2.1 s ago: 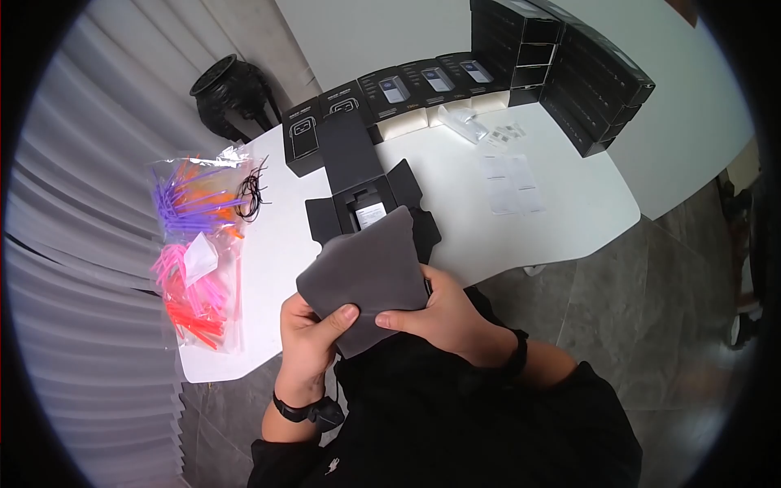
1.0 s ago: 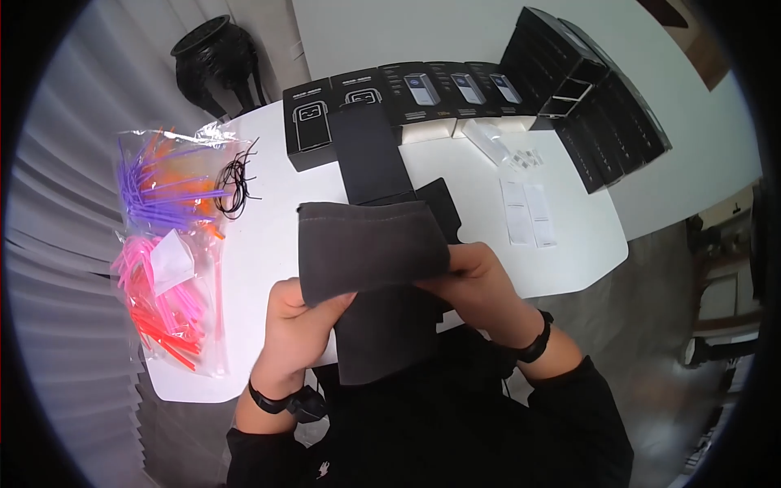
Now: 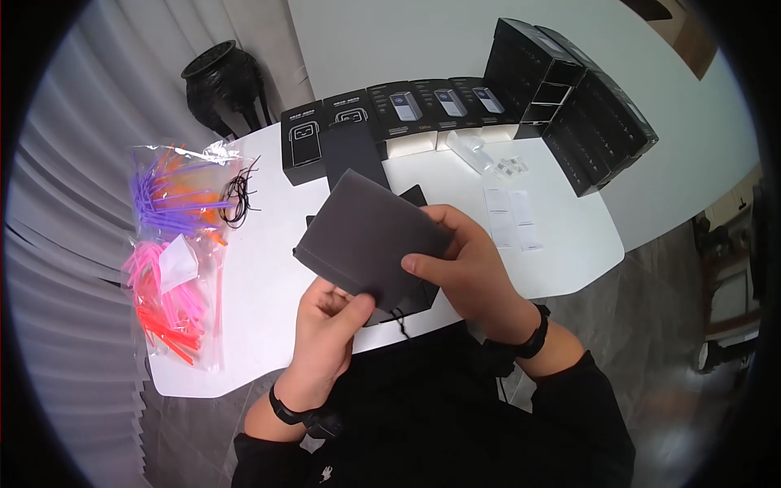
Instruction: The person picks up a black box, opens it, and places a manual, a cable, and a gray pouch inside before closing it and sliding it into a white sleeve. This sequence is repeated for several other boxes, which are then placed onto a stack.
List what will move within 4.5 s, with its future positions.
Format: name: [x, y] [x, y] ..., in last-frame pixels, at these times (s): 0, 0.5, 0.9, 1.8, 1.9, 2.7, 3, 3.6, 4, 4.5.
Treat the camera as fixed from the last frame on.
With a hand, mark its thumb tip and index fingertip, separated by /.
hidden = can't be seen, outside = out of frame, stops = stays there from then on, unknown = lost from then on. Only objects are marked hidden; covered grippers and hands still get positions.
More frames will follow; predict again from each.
gray fabric pouch: [372, 242] [386, 280] [394, 293] [382, 254] [384, 256] [393, 268] [385, 254] [382, 253] [386, 267] hidden
black box with smiling robot print: [388, 190] [388, 190] [388, 190] [388, 190] [388, 190] [388, 190] [388, 190] [388, 190] [388, 190] [379, 247]
left hand: [366, 296]/[367, 259] [353, 289]/[367, 284] [356, 313]/[368, 310] [374, 306]/[373, 277] [382, 312]/[379, 286] [401, 314]/[389, 294] [405, 314]/[407, 285] [408, 298]/[407, 285] [298, 271]/[297, 245] [408, 325]/[390, 261]
right hand: [405, 260]/[403, 219] [413, 258]/[398, 255] [421, 263]/[424, 262] [389, 238]/[374, 231] [391, 240]/[375, 233] [389, 249]/[389, 242] [425, 231]/[421, 222] [451, 224]/[446, 206] [455, 248]/[442, 229] [420, 274]/[405, 265]

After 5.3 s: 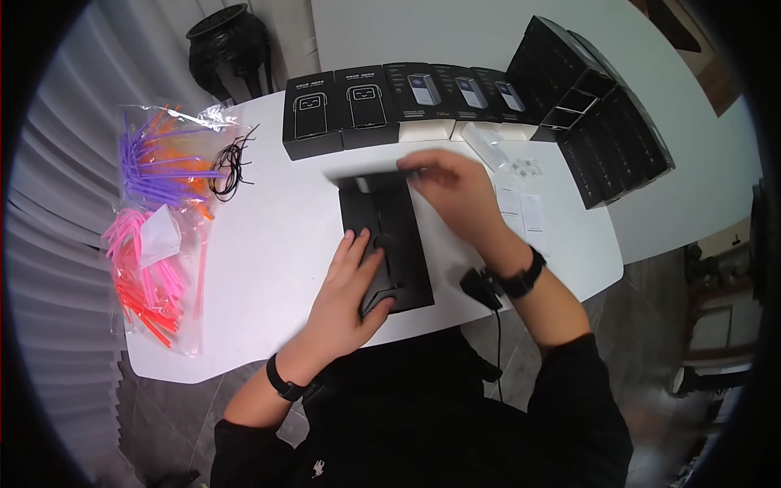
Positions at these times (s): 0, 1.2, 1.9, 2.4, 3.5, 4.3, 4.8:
black box with smiling robot print: [386, 246] [385, 245] [365, 220] [360, 243] [346, 249] [368, 205] [371, 215]
black printed sleeve with white interior: [421, 98] [421, 98] [421, 98] [421, 92] [376, 95] [434, 86] [444, 110]
left hand: [379, 301]/[379, 250] [379, 310]/[362, 270] [337, 277]/[327, 226] [329, 298]/[322, 245] [310, 309]/[299, 255] [319, 267]/[315, 196] [321, 259]/[327, 201]
right hand: [412, 181]/[404, 166] [413, 298]/[427, 245] [456, 165]/[451, 141] [443, 118]/[441, 101] [395, 103]/[418, 115] [445, 123]/[425, 128] [444, 146]/[427, 149]

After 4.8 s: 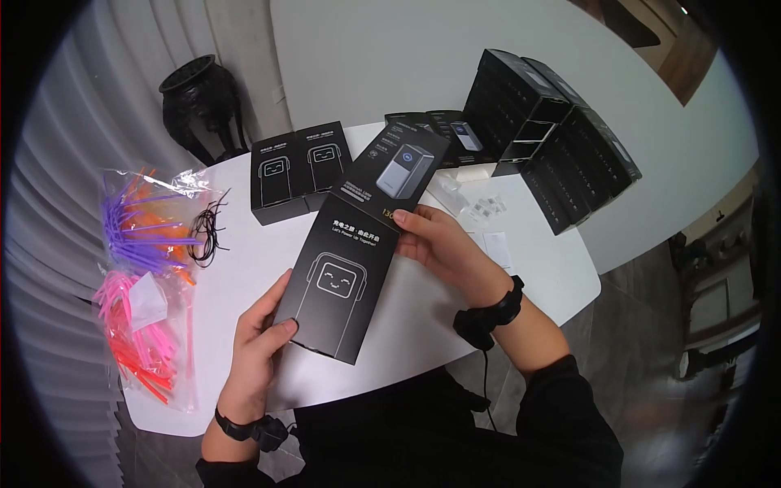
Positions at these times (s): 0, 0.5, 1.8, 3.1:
black box with smiling robot print: [338, 278] [335, 307] hidden hidden
black printed sleeve with white interior: [398, 168] [347, 213] [350, 287] [594, 86]
left hand: [293, 328]/[294, 273] [332, 336]/[289, 264] [329, 351]/[303, 300] [594, 126]/[583, 83]
right hand: [396, 210]/[384, 210] [363, 265]/[359, 251] [395, 330]/[376, 302] [623, 101]/[611, 102]

